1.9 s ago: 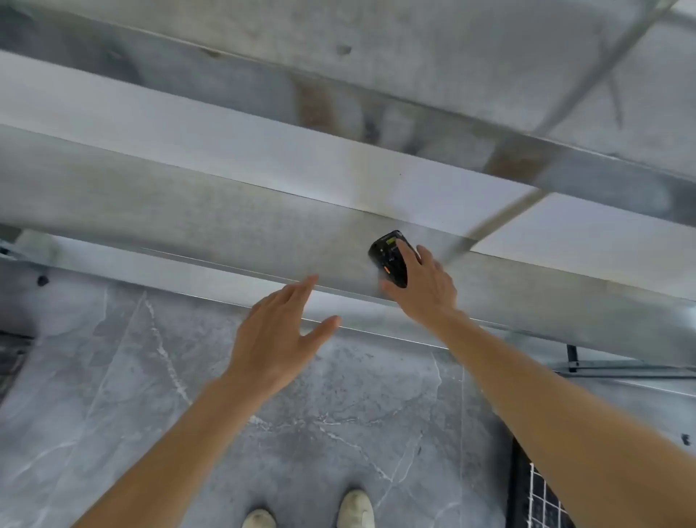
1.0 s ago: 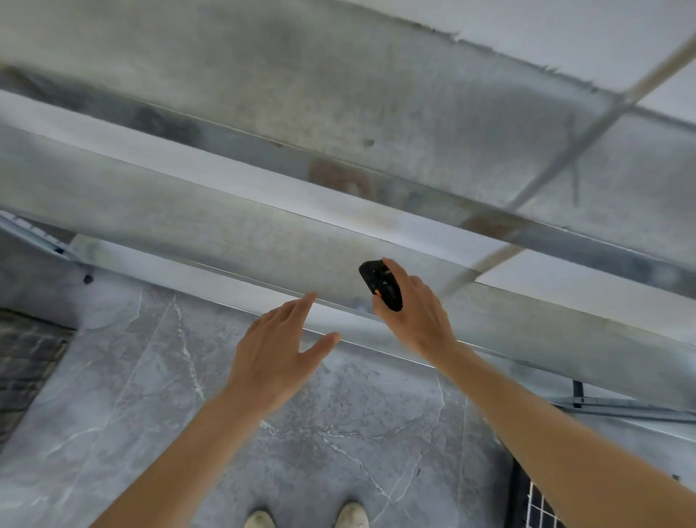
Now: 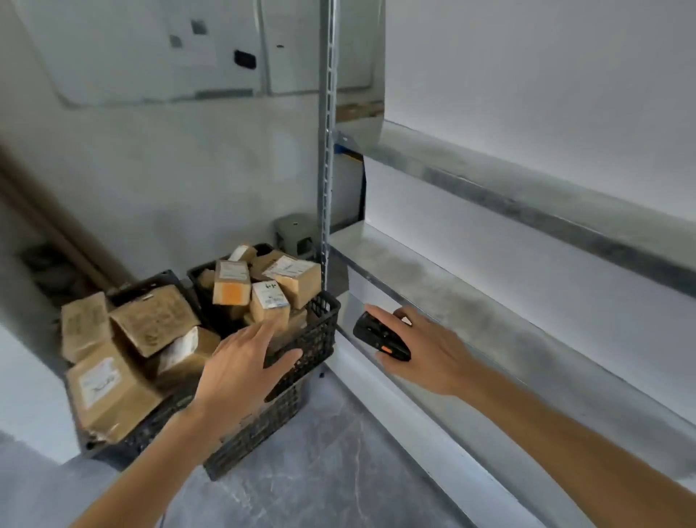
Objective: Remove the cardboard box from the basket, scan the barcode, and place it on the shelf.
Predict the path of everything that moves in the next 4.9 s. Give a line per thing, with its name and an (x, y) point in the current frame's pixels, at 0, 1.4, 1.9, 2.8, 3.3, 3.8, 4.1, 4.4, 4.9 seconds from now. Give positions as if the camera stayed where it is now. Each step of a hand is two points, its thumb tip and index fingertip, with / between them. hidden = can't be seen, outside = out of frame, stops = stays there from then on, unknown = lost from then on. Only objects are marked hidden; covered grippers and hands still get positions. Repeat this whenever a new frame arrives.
black handheld barcode scanner: (382, 335) (255, 204) (246, 210) (248, 269) (245, 270) (248, 232) (258, 200) (291, 160) (451, 143)
cardboard box with orange tape: (232, 283) (232, 283) (232, 283) (233, 279) (233, 276) (233, 233) (244, 192) (273, 152) (378, 124)
left hand: (300, 346)/(282, 306) (180, 207)/(160, 182) (176, 218)/(164, 200) (221, 271)/(216, 262) (221, 270)/(218, 262) (219, 237)/(212, 224) (223, 206)/(216, 179) (249, 168)/(242, 130) (340, 145)/(349, 81)
right hand: (377, 351)/(370, 303) (252, 219)/(252, 184) (241, 222)/(250, 193) (250, 279)/(250, 260) (248, 280)/(245, 264) (252, 247)/(245, 220) (258, 219)/(255, 185) (289, 182)/(285, 141) (442, 171)/(445, 115)

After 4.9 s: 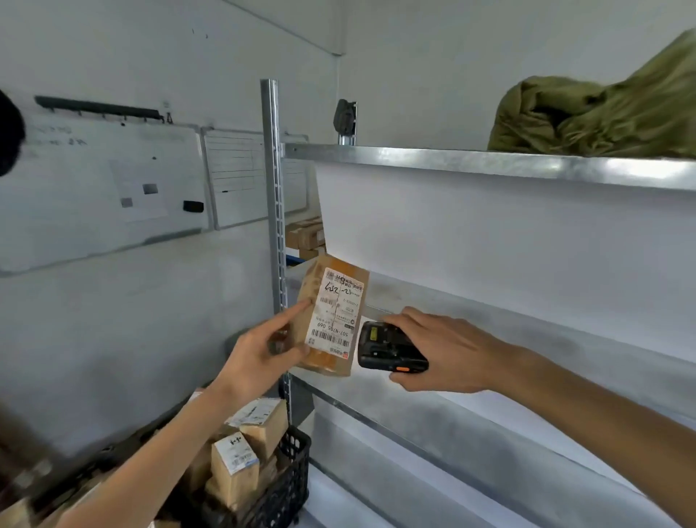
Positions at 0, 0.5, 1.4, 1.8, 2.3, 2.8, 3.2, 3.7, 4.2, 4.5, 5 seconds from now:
black handheld barcode scanner: (390, 348) (485, 354) (495, 351) (490, 356) (485, 358) (487, 348) (490, 356) (459, 354) (389, 314) (361, 300) (328, 283)
cardboard box with orange tape: (329, 315) (376, 306) (388, 313) (379, 329) (375, 338) (378, 336) (378, 337) (356, 331) (342, 301) (338, 295) (328, 286)
left hand: (305, 351)/(305, 303) (341, 328)/(356, 279) (354, 329)/(376, 284) (345, 335)/(368, 294) (346, 338)/(370, 301) (350, 336)/(375, 300) (349, 335)/(373, 301) (321, 329)/(342, 298) (313, 304)/(324, 275) (315, 292)/(320, 270) (304, 277)/(308, 262)
right hand: (389, 375)/(381, 323) (489, 389)/(468, 312) (530, 383)/(495, 302) (526, 383)/(490, 311) (529, 385)/(485, 316) (533, 377)/(488, 312) (548, 391)/(511, 329) (466, 394)/(465, 328) (389, 335)/(394, 293) (354, 318)/(365, 283) (321, 297)/(333, 269)

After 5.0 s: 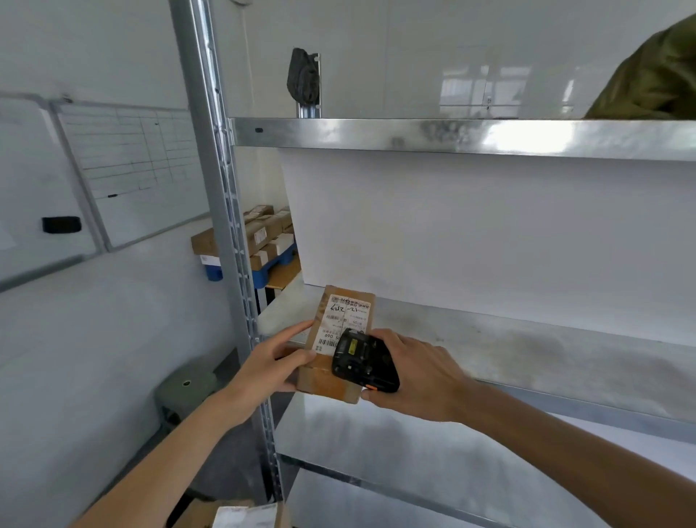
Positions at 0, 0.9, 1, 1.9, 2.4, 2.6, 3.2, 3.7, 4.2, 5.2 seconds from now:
black handheld barcode scanner: (365, 360) (337, 316) (337, 313) (339, 302) (344, 315) (336, 328) (262, 475) outside outside outside
cardboard box with orange tape: (336, 343) (323, 318) (323, 315) (326, 305) (321, 302) stops
left hand: (314, 353)/(313, 321) (306, 325)/(301, 293) (307, 320)/(303, 290) (307, 309)/(306, 282) (296, 318)/(286, 286) (274, 342)/(267, 303) outside/(133, 522) outside outside outside
right hand: (364, 391)/(365, 333) (331, 335)/(340, 300) (331, 330)/(341, 297) (331, 319)/(342, 289) (340, 335)/(346, 294) (333, 352)/(334, 302) (266, 511)/(259, 448) outside outside outside

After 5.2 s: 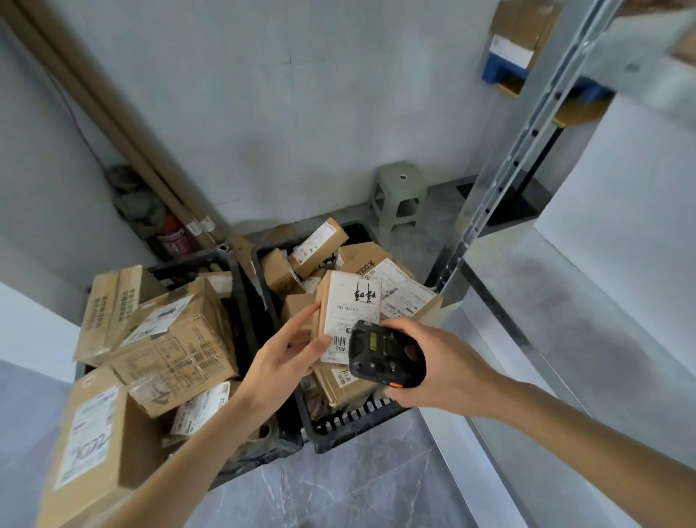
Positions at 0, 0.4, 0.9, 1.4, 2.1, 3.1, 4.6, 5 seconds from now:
black handheld barcode scanner: (387, 354) (455, 290) hidden hidden hidden hidden hidden hidden
small cardboard box with blue-cornered label: (347, 318) (392, 227) hidden hidden hidden hidden hidden hidden
left hand: (327, 338)/(318, 302) (361, 273)/(345, 202) unknown
right hand: (386, 393)/(378, 327) (446, 350)/(440, 241) unknown

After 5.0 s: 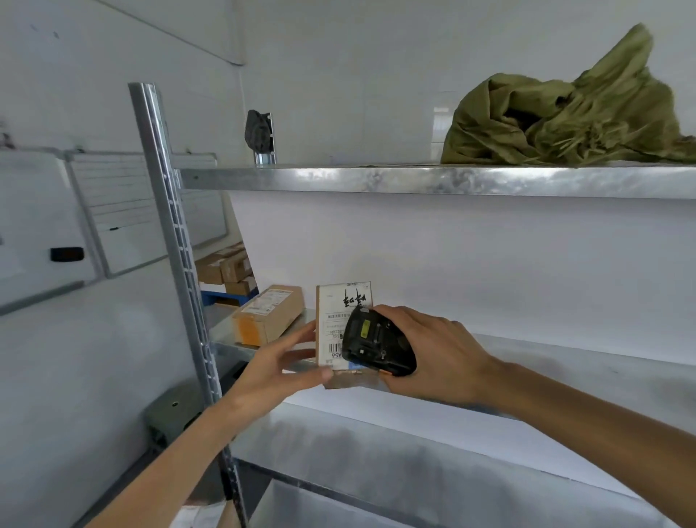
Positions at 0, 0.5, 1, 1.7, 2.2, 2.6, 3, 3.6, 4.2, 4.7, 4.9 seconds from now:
black handheld barcode scanner: (377, 342) (338, 333) (314, 321) (315, 308) (317, 303) (319, 302) (321, 304) (248, 358) (197, 483) (226, 522) (225, 522)
small cardboard box with blue-cornered label: (344, 332) (321, 344) (305, 338) (307, 327) (308, 321) (310, 321) (309, 316) (309, 309) stops
left hand: (332, 373)/(324, 316) (304, 359)/(304, 318) (283, 337)/(285, 311) (288, 324)/(290, 299) (291, 316)/(293, 291) (293, 315)/(293, 290) (288, 315)/(285, 288) (158, 379)/(153, 360) outside outside outside
right hand: (370, 378)/(366, 306) (338, 355)/(331, 312) (309, 340)/(314, 310) (311, 324)/(318, 299) (314, 319)/(321, 294) (315, 317)/(322, 292) (320, 322)/(320, 283) (248, 385)/(243, 332) (193, 516)/(196, 470) outside/(229, 516) outside/(226, 516)

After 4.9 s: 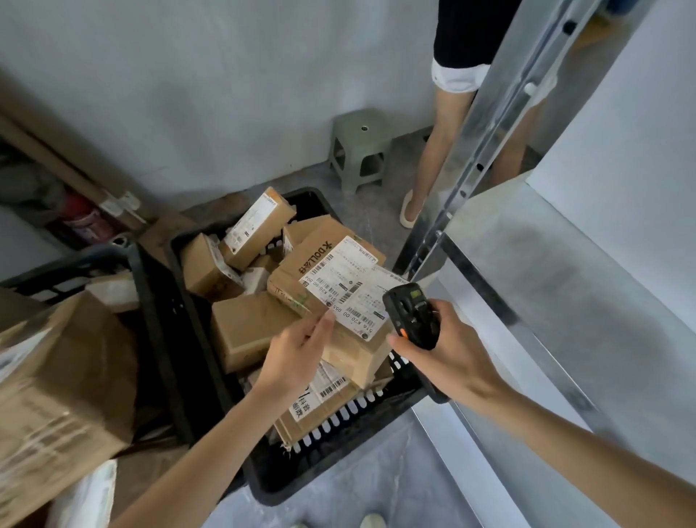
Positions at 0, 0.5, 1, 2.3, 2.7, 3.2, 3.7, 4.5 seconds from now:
black handheld barcode scanner: (413, 319) (405, 341) (459, 397) hidden hidden hidden hidden hidden
small cardboard box with white barcode label: (362, 329) (372, 344) (403, 388) hidden hidden hidden hidden hidden
left hand: (332, 311)/(343, 310) (348, 361)/(349, 352) (365, 420)/(372, 392) unknown
right hand: (390, 337)/(416, 311) (385, 372)/(408, 326) (425, 442)/(460, 371) unknown

